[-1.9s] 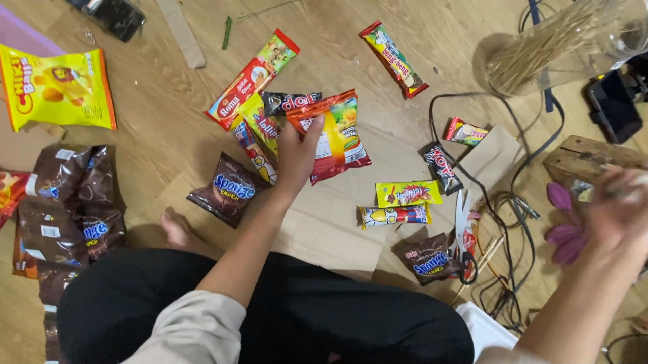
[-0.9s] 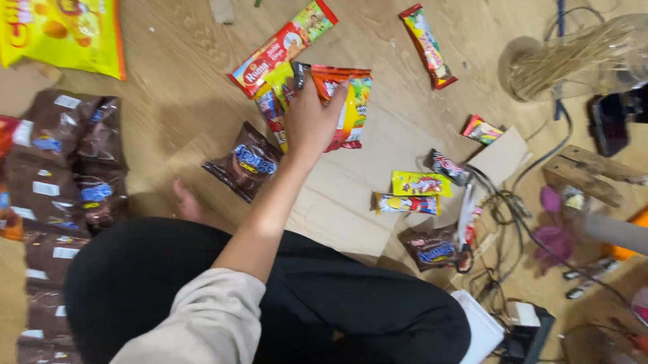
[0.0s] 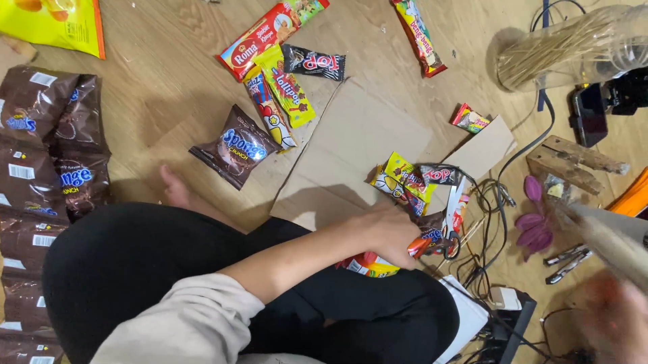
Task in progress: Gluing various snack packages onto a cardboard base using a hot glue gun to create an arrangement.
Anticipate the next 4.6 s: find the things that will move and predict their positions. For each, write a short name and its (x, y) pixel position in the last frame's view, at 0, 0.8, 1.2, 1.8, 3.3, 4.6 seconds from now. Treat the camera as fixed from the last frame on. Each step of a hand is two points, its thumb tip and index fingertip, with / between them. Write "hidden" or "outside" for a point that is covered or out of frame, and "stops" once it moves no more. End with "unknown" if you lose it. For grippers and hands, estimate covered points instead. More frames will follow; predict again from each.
red and yellow Kris Bee snack bag: (383, 258) (368, 307) (368, 308) (366, 306) (364, 296) (425, 265)
white hot glue gun: (597, 238) (418, 133) (411, 149) (426, 131) (422, 135) (577, 166)
left hand: (413, 269)/(404, 249) (411, 315)/(387, 310) (410, 315)/(385, 307) (408, 311)/(383, 305) (403, 303)/(380, 296) (444, 245)/(458, 222)
right hand: (574, 263)/(568, 261) (409, 143)/(424, 149) (404, 158)/(420, 177) (419, 138)/(422, 157) (414, 143)/(428, 151) (506, 184)/(492, 182)

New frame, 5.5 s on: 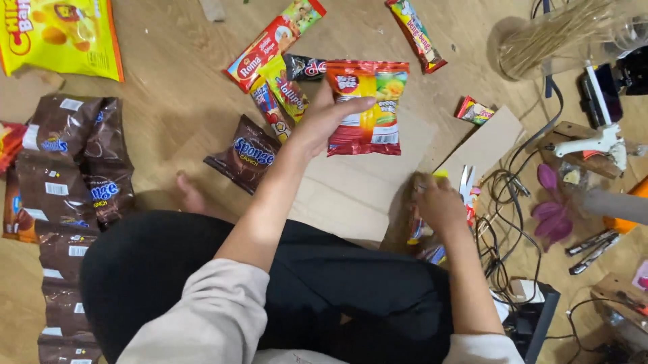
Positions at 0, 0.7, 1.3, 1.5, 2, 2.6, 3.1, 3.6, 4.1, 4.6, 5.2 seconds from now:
red and yellow Kris Bee snack bag: (366, 108) (432, 119) (397, 112) (395, 116) (394, 116) (396, 116) (398, 119) (396, 125) stops
black Top wafer packet: (446, 209) (446, 209) (446, 209) (446, 209) (446, 209) (446, 209) (446, 209) (446, 209) (446, 209) (452, 214) (435, 147)
yellow lollipop packet: (437, 182) (445, 192) (452, 202) stops
cartoon-printed snack stick packet: (417, 222) (426, 204) stops
left hand: (383, 113)/(359, 76) (376, 102)/(374, 92) (374, 135)/(391, 113) (368, 135)/(387, 114) (373, 135)/(382, 100) (371, 135)/(383, 107) (376, 131)/(381, 103) (370, 138)/(380, 108) (402, 165)/(419, 134) (384, 171)/(409, 146) (386, 167)/(409, 147)
right hand: (413, 196)/(417, 176) (446, 128)/(446, 123) (390, 120)/(417, 110) (390, 117)/(408, 103) (381, 127)/(392, 106) (384, 119)/(396, 96) (386, 118)/(398, 96) (382, 123)/(392, 99) (501, 130)/(490, 118) (474, 198)/(493, 192) (437, 142)/(444, 140)

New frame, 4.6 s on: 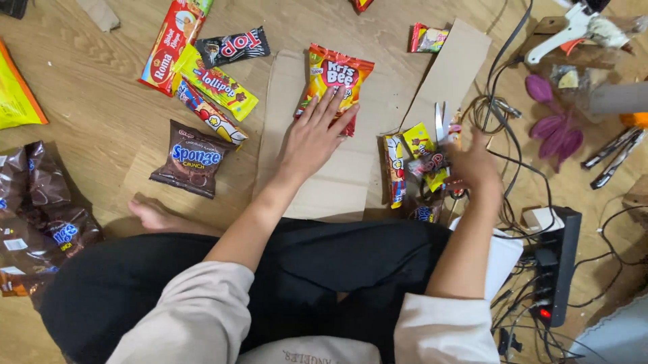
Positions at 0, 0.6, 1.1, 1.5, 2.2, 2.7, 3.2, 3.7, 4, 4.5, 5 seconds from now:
black Top wafer packet: (429, 164) (392, 95) (387, 93) (366, 96) (368, 94) (369, 89) (365, 99) (363, 100) (363, 98) stops
left hand: (345, 137)/(360, 103) (344, 133)/(360, 104) (346, 128)/(359, 102) (356, 139)/(362, 114) (348, 133)/(361, 113) (356, 131)/(362, 119) (357, 159)/(365, 132) (365, 171)/(356, 139) (365, 170)/(354, 138) (353, 121)/(362, 102) (336, 121)/(341, 81)
right hand: (449, 140)/(472, 127) (393, 89)/(403, 85) (391, 102)/(394, 111) (369, 106)/(368, 120) (363, 110)/(367, 120) (378, 108)/(372, 122) (370, 77)/(370, 74) (367, 75)/(366, 75) (367, 73)/(368, 74) (378, 69)/(377, 73) (378, 67)/(379, 76)

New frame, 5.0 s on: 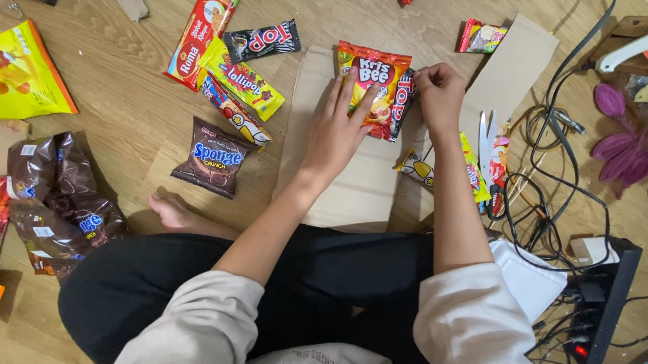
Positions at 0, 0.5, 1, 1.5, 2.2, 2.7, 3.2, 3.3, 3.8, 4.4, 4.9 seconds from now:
left hand: (367, 125)/(376, 83) (372, 126)/(381, 82) (379, 166)/(397, 142) (375, 172)/(389, 138) (385, 170)/(380, 140) (386, 170)/(375, 137) (385, 174)/(369, 137) (382, 176)/(369, 138) (387, 172)/(376, 137) stops
right hand: (419, 68)/(420, 77) (423, 69)/(422, 73) (422, 70)/(418, 72) (419, 70)/(419, 76) (415, 70)/(413, 75) (409, 71)/(409, 79) (414, 69)/(413, 77) (415, 71)/(413, 78) (420, 70)/(419, 75) (420, 68)/(419, 73) (393, 67)/(405, 49)

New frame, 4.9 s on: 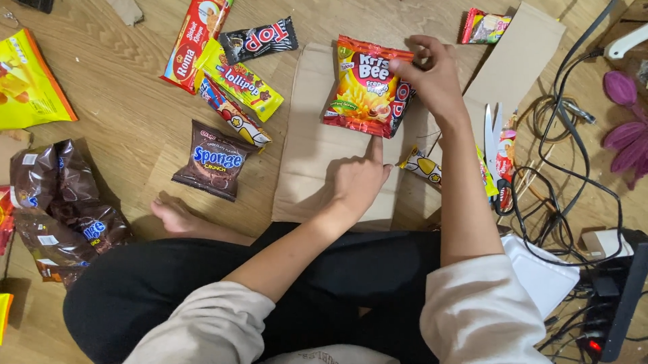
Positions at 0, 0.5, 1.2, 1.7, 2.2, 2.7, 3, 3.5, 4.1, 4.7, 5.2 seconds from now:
black Top wafer packet: (402, 99) (402, 104) (417, 89) (417, 89) (409, 97) (404, 98) (404, 97) (403, 97) (404, 97) (406, 102) (409, 108)
left hand: (390, 168)/(377, 136) (390, 168)/(378, 134) (364, 176)/(369, 186) (366, 175)/(369, 184) (391, 169)/(379, 136) (386, 123)/(391, 86) (375, 127)/(389, 87) (370, 126)/(387, 89) (408, 121)/(399, 66) (405, 129)/(403, 75) (399, 120)/(407, 79)
right hand: (392, 64)/(404, 45) (385, 70)/(404, 42) (328, 87)/(340, 43) (334, 84)/(343, 46) (428, 80)/(430, 83) (426, 74)/(419, 84) (424, 72)/(419, 83) (424, 71)/(420, 81) (422, 74)/(417, 83) (421, 74)/(418, 84) (422, 72)/(423, 87)

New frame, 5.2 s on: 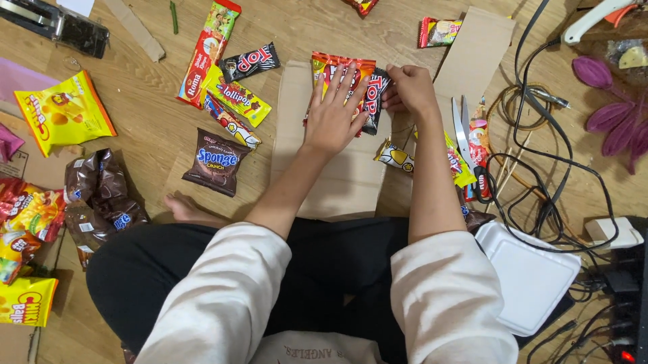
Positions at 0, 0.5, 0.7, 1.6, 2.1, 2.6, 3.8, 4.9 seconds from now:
left hand: (368, 112)/(370, 75) (368, 113)/(370, 79) (368, 111)/(370, 78) (368, 128)/(368, 78) (367, 129)/(369, 78) (369, 131)/(369, 79) (374, 127)/(369, 77) (356, 103)/(364, 77)
right hand: (385, 69)/(389, 83) (378, 97)/(395, 80) (374, 104)/(392, 73) (377, 111)/(382, 102) (374, 94)/(378, 75) (378, 100)/(387, 70) (385, 96)/(390, 71) (373, 100)/(384, 70)

